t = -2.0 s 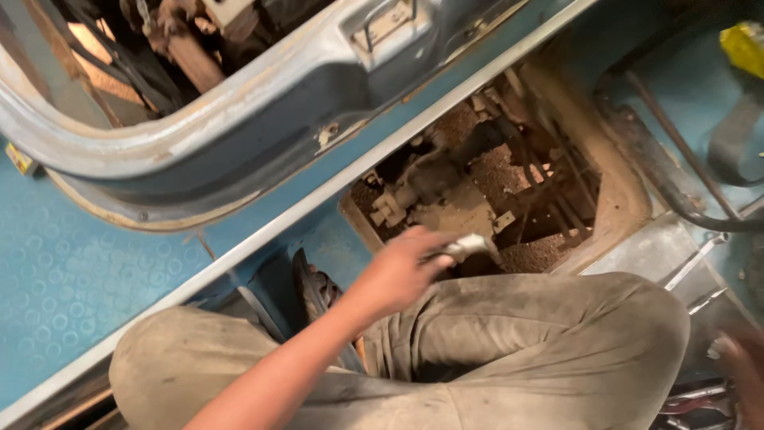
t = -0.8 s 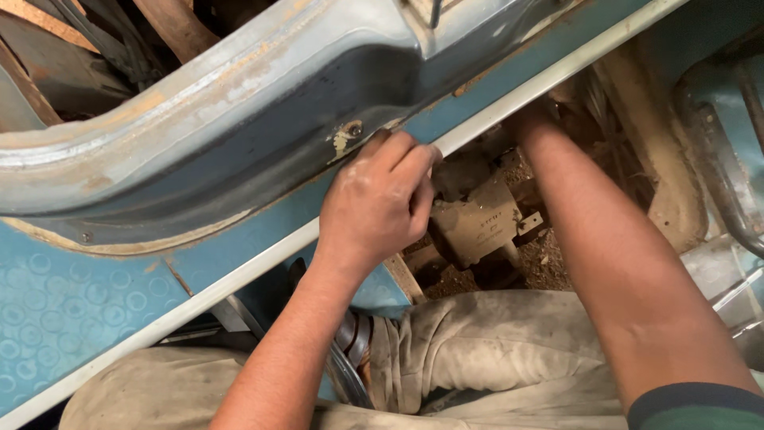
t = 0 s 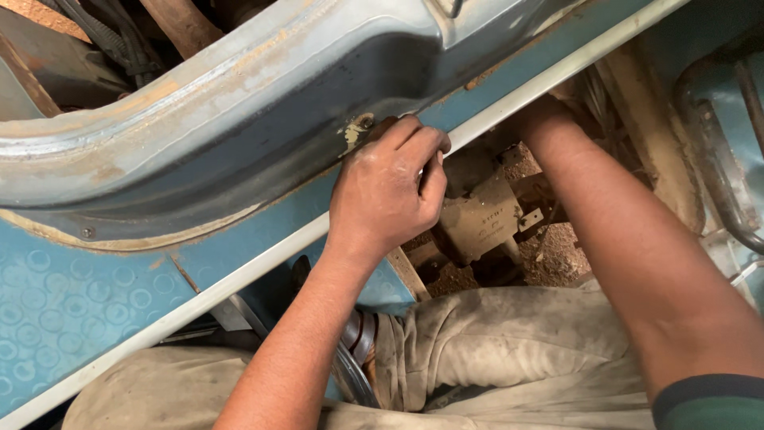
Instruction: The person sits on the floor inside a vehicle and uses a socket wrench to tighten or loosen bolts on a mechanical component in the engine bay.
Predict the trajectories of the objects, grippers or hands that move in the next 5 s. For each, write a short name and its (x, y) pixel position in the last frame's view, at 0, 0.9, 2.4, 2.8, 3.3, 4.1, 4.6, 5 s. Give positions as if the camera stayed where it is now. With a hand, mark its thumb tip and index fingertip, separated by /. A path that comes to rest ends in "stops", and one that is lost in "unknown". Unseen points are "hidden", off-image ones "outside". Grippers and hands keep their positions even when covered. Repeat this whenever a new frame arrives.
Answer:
left hand: (435, 162)/(441, 150) (446, 163)/(450, 152) (433, 92)/(429, 79) (428, 92)/(423, 82) (413, 96)/(406, 87) (429, 97)/(423, 89) (428, 95)/(422, 89) (425, 91)/(418, 86)
right hand: (473, 67)/(479, 43) (496, 105)/(516, 85) (488, 107)/(500, 75) (489, 112)/(498, 78) (484, 93)/(488, 79) (496, 106)/(504, 86) (496, 116)/(506, 82) (476, 111)/(483, 89)

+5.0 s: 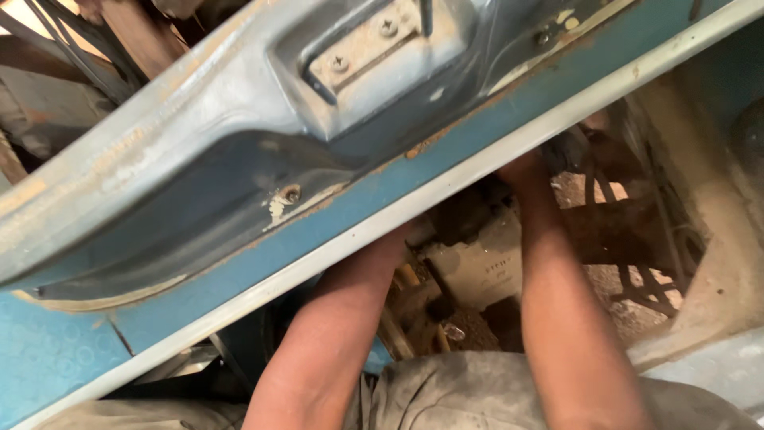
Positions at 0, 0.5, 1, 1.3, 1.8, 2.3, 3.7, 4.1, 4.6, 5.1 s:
chrome socket wrench: hidden hidden hidden hidden (431, 230) (442, 239) (441, 250) (442, 248) (444, 243) (432, 234)
left hand: (405, 129)/(401, 122) (412, 128)/(408, 123) (425, 132)/(420, 129) (424, 162)/(419, 160) (405, 216)/(410, 218) (422, 219)/(421, 217) (428, 229)/(422, 218) (426, 232)/(423, 220) (431, 222)/(430, 216) (429, 209)/(432, 202)
right hand: (489, 140)/(500, 115) (472, 139)/(475, 118) (479, 143)/(483, 123) (486, 139)/(490, 120) (484, 145)/(493, 131) (488, 152)/(497, 139) (507, 144)/(513, 131) (510, 147)/(515, 134) (503, 153)/(506, 140) (562, 215)/(562, 193)

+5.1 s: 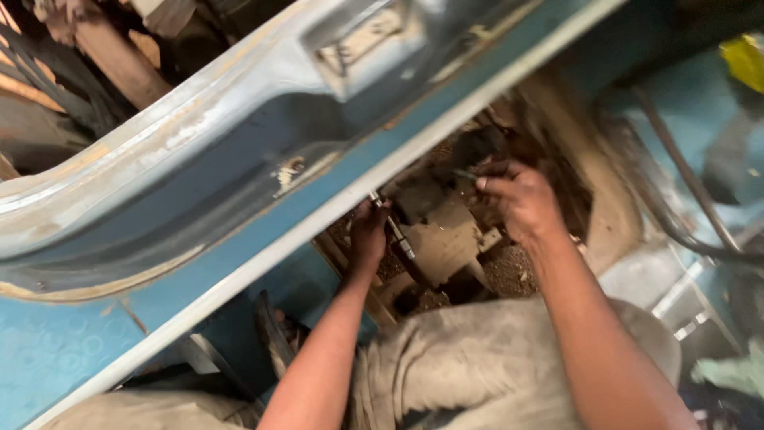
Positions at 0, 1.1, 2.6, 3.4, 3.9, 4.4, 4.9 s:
chrome socket wrench: (392, 225) (382, 313) hidden hidden hidden hidden hidden
long dark bolt: (467, 176) (443, 284) hidden hidden hidden hidden hidden
left hand: (386, 203)/(386, 199) (399, 283)/(401, 279) (381, 277)/(357, 241) (345, 289)/(352, 272) (313, 312)/(300, 302) (324, 289)/(324, 277) (328, 290)/(328, 274)
right hand: (485, 181)/(482, 166) (457, 286)/(453, 270) (414, 221)/(419, 208) (346, 196)/(344, 168) (347, 195)/(350, 167) (354, 189)/(352, 171) (359, 184)/(357, 161)

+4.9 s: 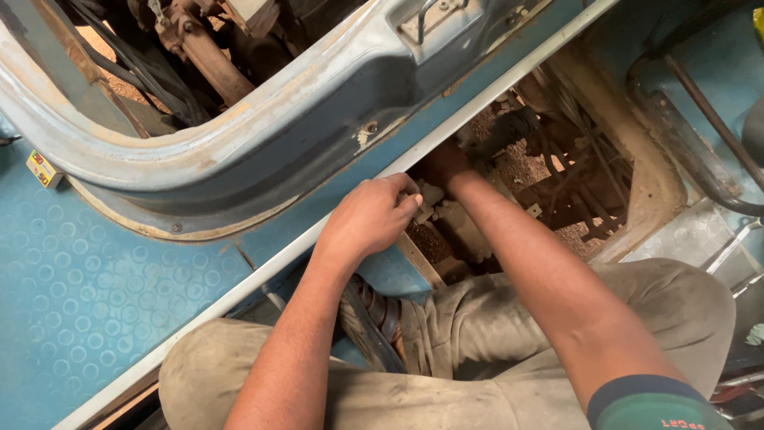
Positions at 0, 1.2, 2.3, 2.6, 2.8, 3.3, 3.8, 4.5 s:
left hand: (418, 199)/(412, 195) (442, 246)/(431, 236) (448, 250)/(433, 241) (447, 250)/(432, 239) (447, 248)/(436, 234) (450, 223)/(429, 221) (427, 237)/(418, 235) (422, 235)/(415, 234)
right hand: (414, 151)/(412, 131) (411, 152)/(413, 129) (407, 155)/(411, 132) (417, 144)/(424, 125) (430, 141)/(435, 133) (451, 189)/(447, 193) (416, 165)/(413, 148) (413, 165)/(413, 146)

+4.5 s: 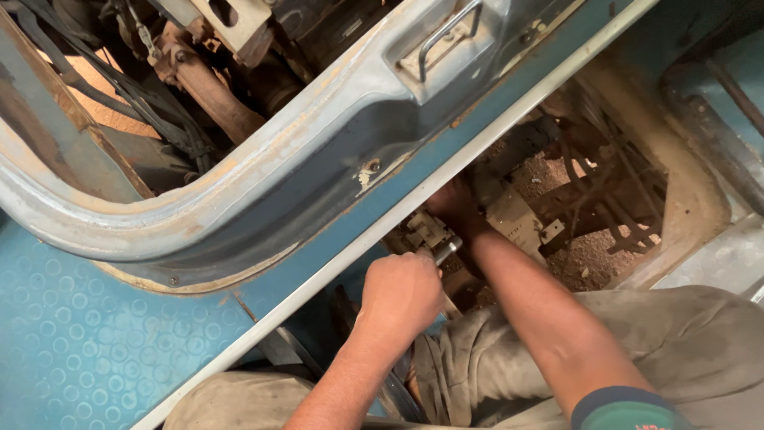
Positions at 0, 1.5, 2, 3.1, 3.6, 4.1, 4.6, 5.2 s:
chrome socket wrench: (442, 253) (541, 198) (531, 201) (515, 202) (512, 203) (514, 195) stops
left hand: (427, 280)/(419, 278) (408, 185)/(407, 174) (404, 186)/(402, 173) (406, 184)/(405, 164) (405, 182)/(403, 160) (406, 179)/(406, 154) (414, 176)/(417, 148) (408, 178)/(409, 154)
right hand: (419, 187)/(420, 167) (536, 189)/(539, 191) (525, 193)/(527, 189) (508, 198)/(510, 192) stops

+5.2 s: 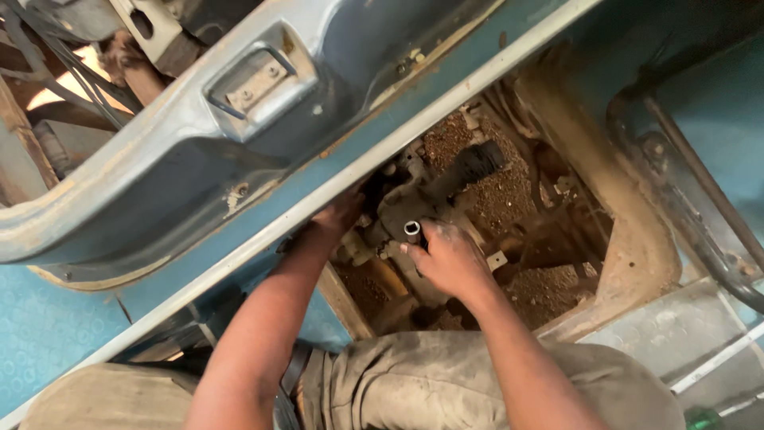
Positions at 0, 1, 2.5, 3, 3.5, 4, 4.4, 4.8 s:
chrome socket wrench: (413, 238) (405, 237) (394, 248) (392, 247) (408, 234) (444, 254) (467, 268) (400, 243)
long steel bolt: hidden hidden hidden hidden hidden (402, 219) (686, 121) hidden
left hand: (359, 198)/(363, 174) (354, 199)/(358, 177) (356, 200)/(357, 184) (355, 207)/(352, 193) (360, 217)/(361, 202) (393, 234)/(386, 247) (659, 145)/(636, 148) (709, 141)/(683, 114)
right hand: (404, 245)/(416, 234) (398, 246)/(411, 230) (394, 261)/(404, 243) (395, 262)/(403, 251) (409, 244)/(415, 245) (417, 240)/(420, 240) (409, 258)/(413, 251) (408, 271)/(412, 258)

